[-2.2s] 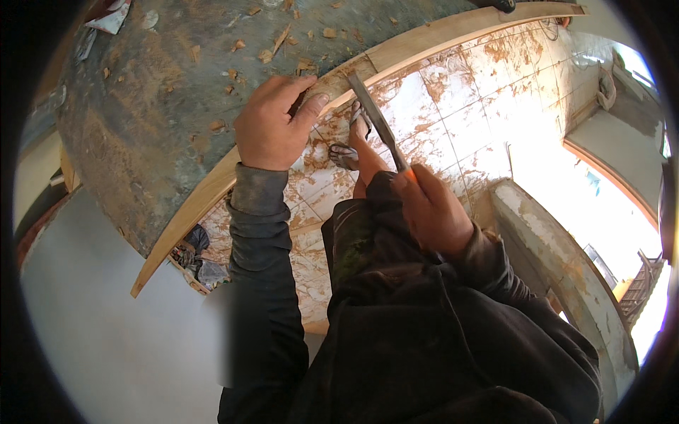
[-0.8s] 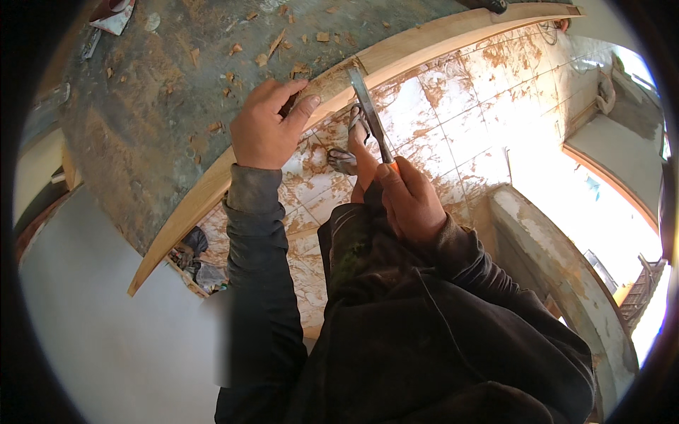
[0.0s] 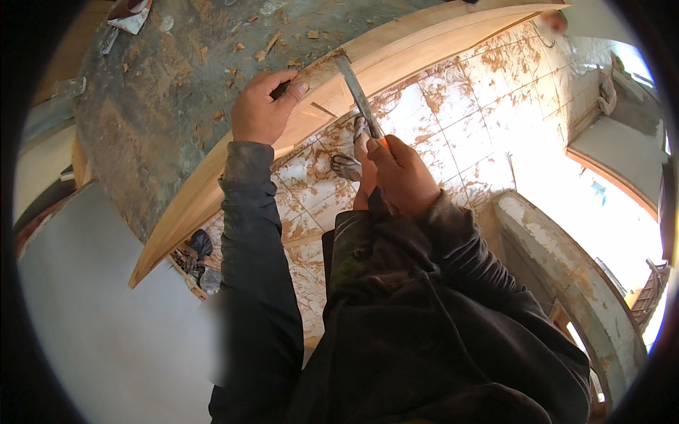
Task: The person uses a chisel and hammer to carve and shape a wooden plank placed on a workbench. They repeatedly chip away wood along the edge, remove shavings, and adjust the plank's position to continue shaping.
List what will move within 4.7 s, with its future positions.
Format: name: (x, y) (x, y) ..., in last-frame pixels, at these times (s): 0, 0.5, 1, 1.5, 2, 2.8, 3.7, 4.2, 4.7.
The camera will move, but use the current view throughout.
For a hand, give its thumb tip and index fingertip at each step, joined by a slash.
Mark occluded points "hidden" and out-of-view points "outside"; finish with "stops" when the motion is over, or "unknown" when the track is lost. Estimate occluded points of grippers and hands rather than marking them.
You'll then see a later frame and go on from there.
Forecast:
chisel with orange handle: (373, 127) (372, 119) (450, 167) (471, 157) (423, 139) (334, 142) (337, 144) (332, 148) (327, 151)
left hand: (304, 86)/(294, 74) (307, 84)/(294, 72) (313, 48)/(304, 44) (370, 129)/(359, 105) (360, 147)/(358, 106) (261, 141)/(258, 106) (264, 137)/(260, 103) stops
right hand: (375, 144)/(377, 155) (374, 147)/(379, 159) (459, 196)/(463, 194) (476, 190)/(479, 183) (420, 179)/(425, 182) (330, 172)/(344, 169) (337, 175)/(356, 169) (332, 174)/(348, 166) (327, 178)/(341, 180)

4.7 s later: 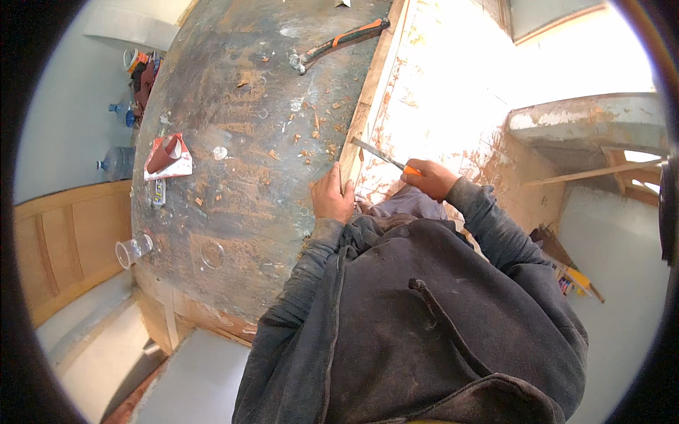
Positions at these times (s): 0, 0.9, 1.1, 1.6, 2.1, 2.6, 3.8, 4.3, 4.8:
chisel with orange handle: (393, 161) (378, 179) (377, 165) (374, 171) (372, 172) (368, 167) stops
left hand: (350, 183)/(335, 163) (368, 184)/(361, 163) (400, 192)/(394, 185) (395, 188)/(376, 183) (394, 194)/(375, 191) (393, 183)/(374, 186) (390, 169)/(374, 175) stops
right hand: (405, 173)/(411, 172) (380, 203)/(374, 196) (378, 193)/(371, 189) (366, 216)/(366, 205) (370, 202)/(365, 205) (371, 199)/(361, 199) (374, 187)/(360, 194) (367, 186)/(357, 190) (369, 182)/(357, 194)

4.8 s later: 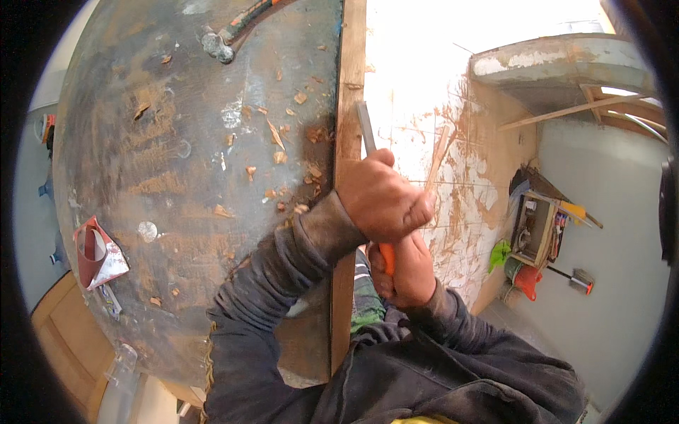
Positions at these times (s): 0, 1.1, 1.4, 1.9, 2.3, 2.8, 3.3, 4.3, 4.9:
chisel with orange handle: (378, 193) (379, 190) (378, 183) (377, 177) (380, 192) (380, 192) (381, 186) (379, 184) (372, 182)
right hand: (394, 215)/(376, 233) (396, 209)/(376, 230) (389, 214)/(372, 229) (393, 204)/(375, 222) (383, 236)/(373, 230) (377, 249)/(373, 231) (375, 249)/(372, 226) (378, 243)/(376, 217) (389, 213)/(377, 227)

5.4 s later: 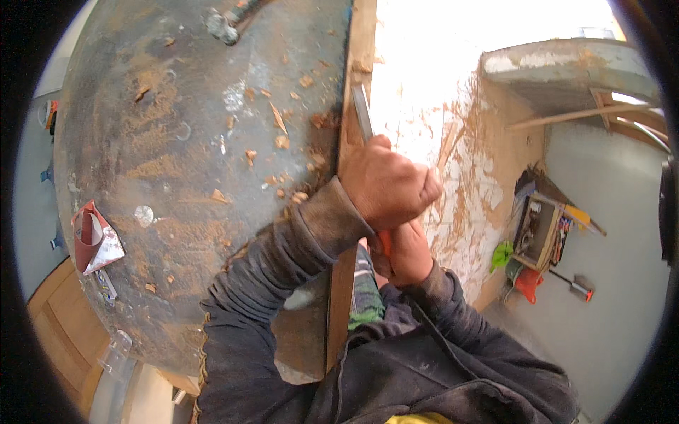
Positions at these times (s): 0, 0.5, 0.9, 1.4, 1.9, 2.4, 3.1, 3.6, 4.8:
chisel with orange handle: (376, 175) (369, 167) (372, 170) (381, 184) (380, 169) (396, 189) (428, 204) (401, 203) (381, 177)
left hand: (433, 182)/(405, 194) (430, 173)/(400, 183) (428, 183)/(402, 194) (437, 194)/(409, 201) (430, 193)/(415, 186) (417, 140)/(407, 120) (325, 36)/(314, 31) (297, 38)/(293, 36) (313, 48)/(311, 37)
right hand: (370, 241)/(371, 217) (382, 212)/(373, 213) (373, 224)/(373, 205) (394, 208)/(377, 230) (375, 237)/(374, 206) (410, 212)/(393, 220) (429, 243)/(422, 239) (415, 244)/(404, 230) (386, 215)/(381, 202)

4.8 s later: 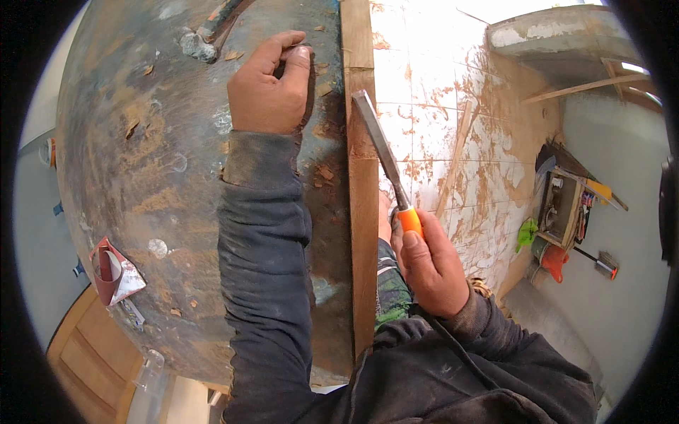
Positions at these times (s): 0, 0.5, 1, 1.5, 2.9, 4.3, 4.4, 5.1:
chisel with orange handle: (397, 184) (399, 179) (393, 173) (388, 168) (391, 163) (401, 190) (391, 169) (446, 179)
left hand: (301, 50)/(298, 37) (305, 51)/(303, 37) (304, 51)/(304, 38) (308, 52)/(308, 39) (323, 52)/(318, 36) (325, 55)/(325, 39) (324, 55)/(324, 39) (334, 57)/(333, 40)
right hand: (405, 227)/(399, 210) (412, 228)/(406, 207) (404, 219)/(399, 202) (400, 213)/(396, 201) (399, 204)/(383, 209) (410, 227)/(397, 223) (406, 214)/(393, 211) (448, 221)/(429, 213)

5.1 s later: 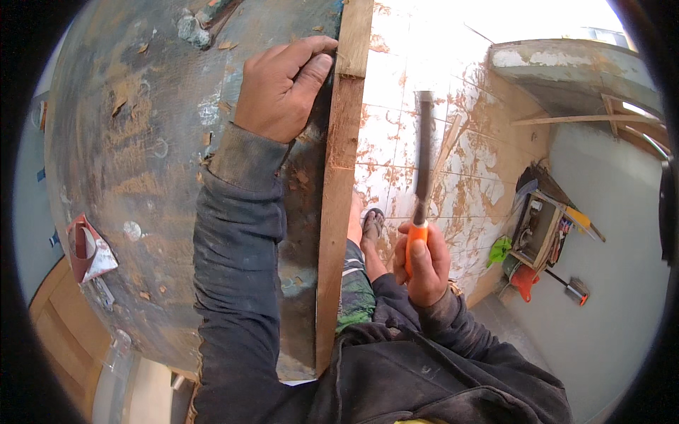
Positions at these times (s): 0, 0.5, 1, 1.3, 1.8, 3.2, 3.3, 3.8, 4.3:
chisel with orange handle: (421, 196) (412, 193) (454, 136) (445, 109) (412, 63) (368, 23) (361, 38) (365, 26) (364, 26)
left hand: (326, 62)/(329, 43) (308, 52)/(305, 32) (283, 50)/(286, 40) (264, 108)/(261, 109) (402, 82)/(402, 71) (352, 73)/(367, 45) (345, 83)/(361, 55) (345, 77)/(362, 50) (349, 79)/(361, 51)
right hand: (417, 238)/(399, 227) (432, 221)/(423, 225) (486, 164)/(482, 169) (493, 126)/(480, 114) (446, 43)/(445, 47) outside outside outside outside

